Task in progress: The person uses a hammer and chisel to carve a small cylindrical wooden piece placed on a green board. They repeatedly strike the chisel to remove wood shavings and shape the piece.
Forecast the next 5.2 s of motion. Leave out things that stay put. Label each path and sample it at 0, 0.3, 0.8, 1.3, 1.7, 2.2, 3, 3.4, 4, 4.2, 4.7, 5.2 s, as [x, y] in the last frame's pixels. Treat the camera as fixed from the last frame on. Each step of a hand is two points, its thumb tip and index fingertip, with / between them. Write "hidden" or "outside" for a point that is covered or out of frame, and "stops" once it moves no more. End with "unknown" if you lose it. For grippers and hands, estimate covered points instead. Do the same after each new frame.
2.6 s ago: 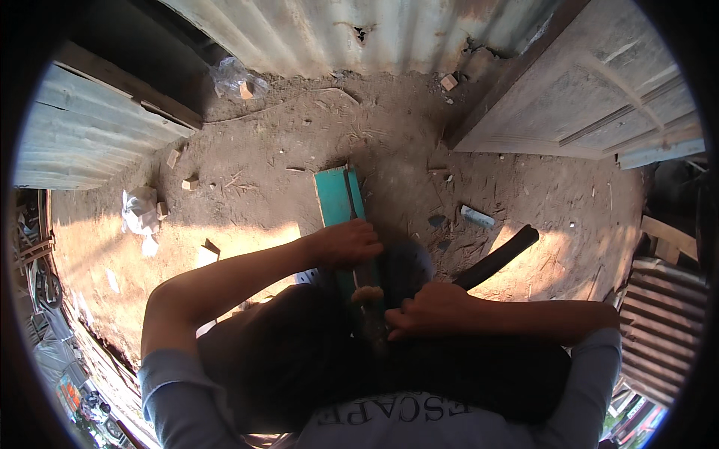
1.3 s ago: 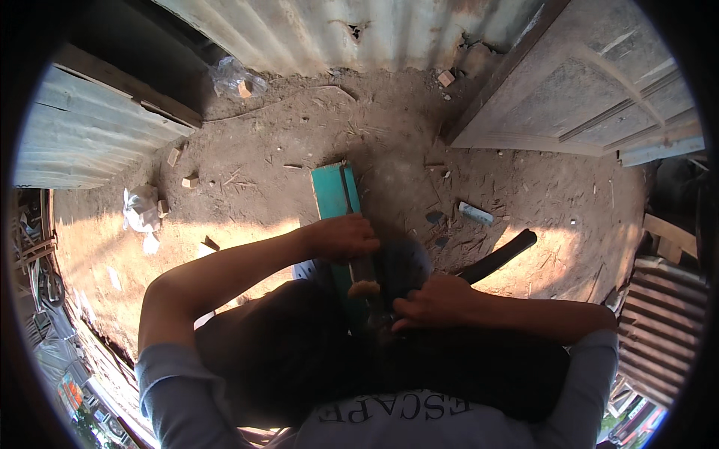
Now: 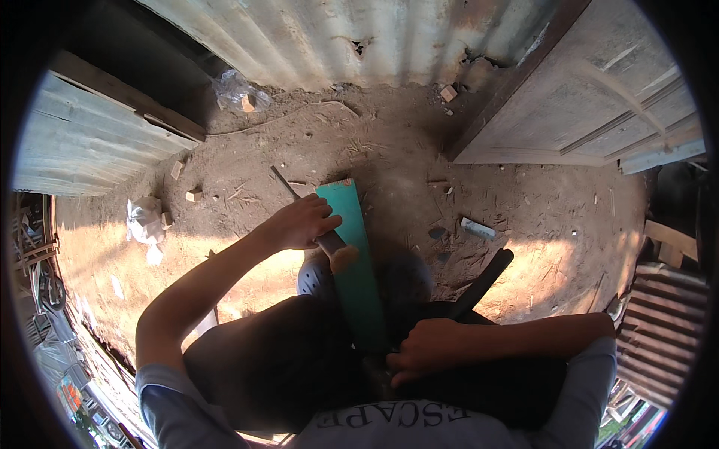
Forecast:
wooden-handled chisel: [317, 226] [344, 249] [361, 170] [396, 266] [389, 267] [388, 261] [365, 244] [361, 246] [360, 233] [348, 239] [346, 243] [348, 253]
ball-peen hammer with black handle: [440, 328] [455, 291] [499, 232] [494, 245] [483, 250] [481, 251] [471, 253] [466, 249] [457, 271] [446, 275] [434, 312] [444, 318]
left hand: [320, 240]/[330, 225] [346, 258]/[353, 248] [357, 180]/[366, 150] [399, 260]/[404, 247] [396, 262]/[396, 251] [388, 263]/[396, 247] [391, 260]/[381, 250] [387, 260]/[377, 253] [381, 243]/[370, 219] [377, 251]/[365, 227] [367, 255]/[359, 237] [365, 259]/[360, 243]
right hand: [397, 384]/[408, 359] [405, 333]/[426, 308] [474, 240]/[483, 226] [493, 231]/[487, 245] [464, 248]/[461, 231] [461, 251]/[458, 237] [453, 256]/[449, 234] [444, 256]/[445, 239] [440, 280]/[437, 254] [407, 297]/[427, 275] [394, 344]/[418, 327] [420, 358]/[430, 339]

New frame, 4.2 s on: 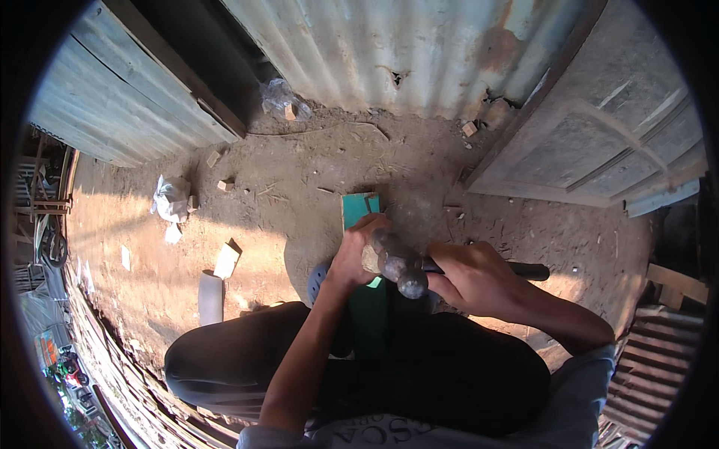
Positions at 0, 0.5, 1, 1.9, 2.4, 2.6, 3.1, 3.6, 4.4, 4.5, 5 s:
wooden-handled chisel: [372, 239] [369, 243] [368, 252] [377, 248] [386, 263] [381, 259] [376, 258] [370, 261] [366, 253] [363, 254] [373, 263]
ball-peen hammer with black handle: [455, 267] [440, 307] [447, 321] [440, 314] [446, 313] [443, 310] [437, 303] [445, 330] [453, 319] stops
left hand: [395, 253]/[388, 231] [386, 256]/[381, 239] [383, 261]/[381, 245] [393, 260]/[388, 244] [393, 277]/[395, 269] [389, 281]/[391, 272] [377, 273]/[386, 263] [380, 259]/[372, 255] [371, 245]/[366, 256] [371, 246]/[366, 256] [379, 252]/[369, 265]
right hand: [420, 282]/[439, 266] [400, 334]/[424, 318] [420, 358]/[432, 339] [404, 345]/[422, 327] [412, 350]/[430, 327] [414, 346]/[430, 322] [416, 329]/[419, 308] [408, 358]/[414, 342] [418, 353]/[426, 341] [417, 360]/[427, 348] [410, 349]/[422, 342]

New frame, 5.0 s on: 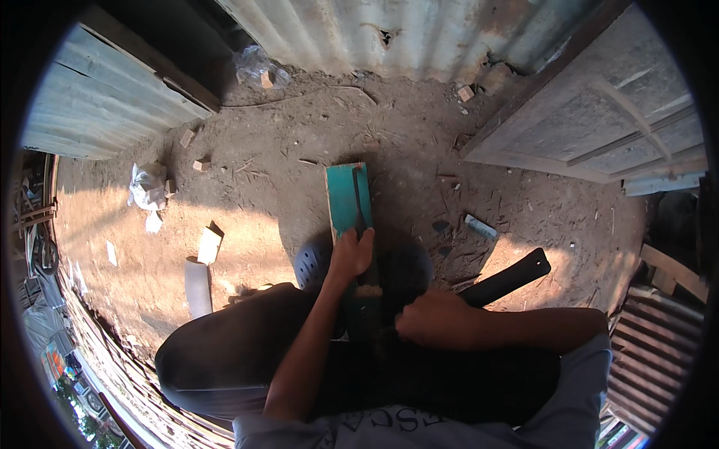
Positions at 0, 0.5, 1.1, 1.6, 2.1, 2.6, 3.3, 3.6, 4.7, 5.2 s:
wooden-handled chisel: [364, 239] [363, 239] [352, 230] [362, 239] [360, 232] stops
left hand: [370, 228]/[359, 241] [369, 224]/[357, 234] [361, 215]/[351, 227] [370, 227]/[358, 239] [366, 225]/[369, 223] [358, 220]/[358, 220] [370, 225]/[357, 236] [369, 225]/[356, 236] [366, 227]/[354, 231] [366, 226]/[355, 228]
right hand: [406, 337]/[419, 328] [413, 335]/[425, 328] [416, 356]/[426, 342] [411, 356]/[429, 341] [407, 351]/[427, 334] [416, 346]/[433, 331] [413, 343]/[432, 326] [411, 346]/[429, 331] [410, 345]/[422, 328] [418, 348]/[430, 331]

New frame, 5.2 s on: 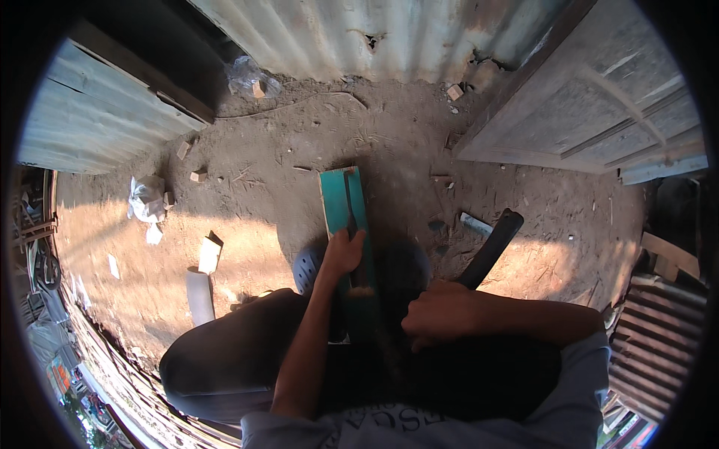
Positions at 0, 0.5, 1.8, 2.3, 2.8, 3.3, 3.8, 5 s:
wooden-handled chisel: [354, 238] [354, 237] [357, 236] [341, 228] [350, 234] [353, 234] [351, 235] [343, 228]
ball-peen hammer with black handle: [449, 303] [450, 302] [446, 295] [466, 285] [463, 284] [460, 282] [451, 299] [449, 285]
left hand: [360, 229]/[351, 232] [361, 230]/[350, 236] [364, 223]/[355, 235] [348, 224]/[350, 220] [356, 225]/[355, 226] [358, 229]/[358, 232] [356, 232]/[354, 230] [351, 218]/[343, 228]
right hand: [416, 347]/[428, 330] [412, 346]/[423, 328] [405, 338]/[420, 322] [416, 326]/[430, 308] [422, 320]/[431, 305] [421, 326]/[433, 311] [407, 344]/[426, 325] [398, 323]/[412, 308]

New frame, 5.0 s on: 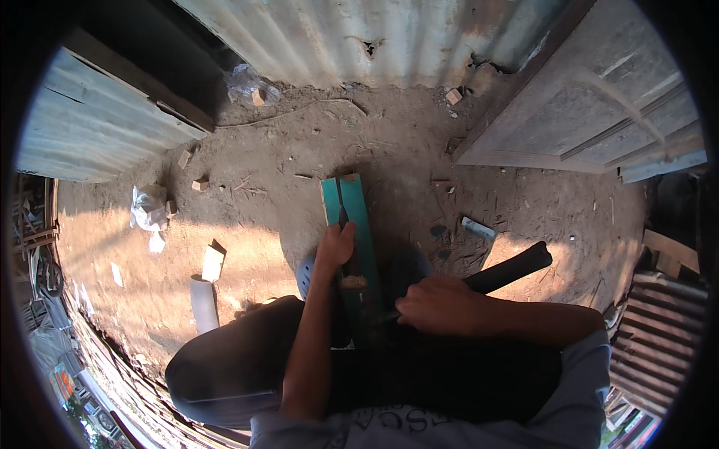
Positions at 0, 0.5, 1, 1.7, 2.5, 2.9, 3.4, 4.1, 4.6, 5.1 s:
wooden-handled chisel: [346, 237] [354, 246] [356, 245] [355, 243] [346, 240] [362, 244] stops
ball-peen hammer with black handle: [452, 293] [452, 298] [444, 305] [450, 300] [450, 308] [454, 298] [451, 299] [454, 299] [463, 311] [471, 300]
left hand: [354, 227]/[346, 237] [358, 235]/[354, 242] [363, 236]/[361, 242] [362, 232]/[351, 243] [353, 227]/[342, 238] [367, 237]/[365, 238] [370, 237]/[369, 238] stops
right hand: [401, 331]/[415, 316] [409, 337]/[424, 323] [404, 350]/[416, 334] [402, 340]/[414, 325] [412, 354]/[423, 334] [409, 336]/[424, 323] [408, 339]/[422, 325] [413, 339]/[426, 326] [424, 349]/[437, 341] [426, 341]/[444, 322]

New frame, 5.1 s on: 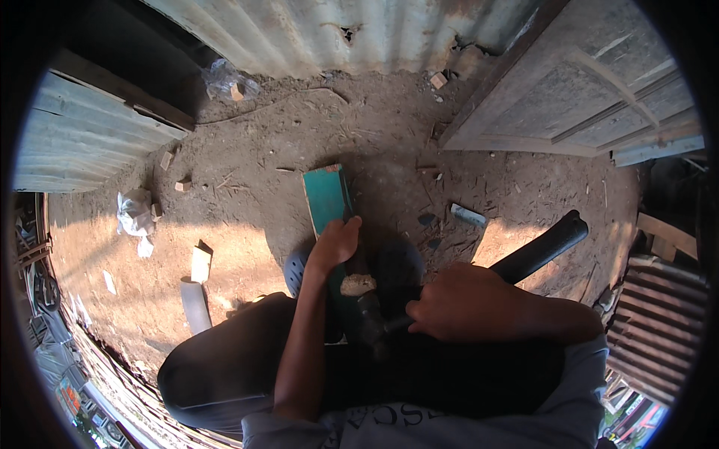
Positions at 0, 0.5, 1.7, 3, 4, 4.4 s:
ball-peen hammer with black handle: [463, 291] [463, 291] [457, 300] [457, 297] [443, 305] [445, 306]
left hand: [356, 227]/[357, 224] [355, 225]/[357, 224] [358, 223]/[349, 236] stops
right hand: [417, 335]/[436, 314] [409, 335]/[429, 318] [414, 347]/[430, 327] [414, 340]/[417, 323] [409, 353]/[421, 337] [405, 342]/[413, 330]

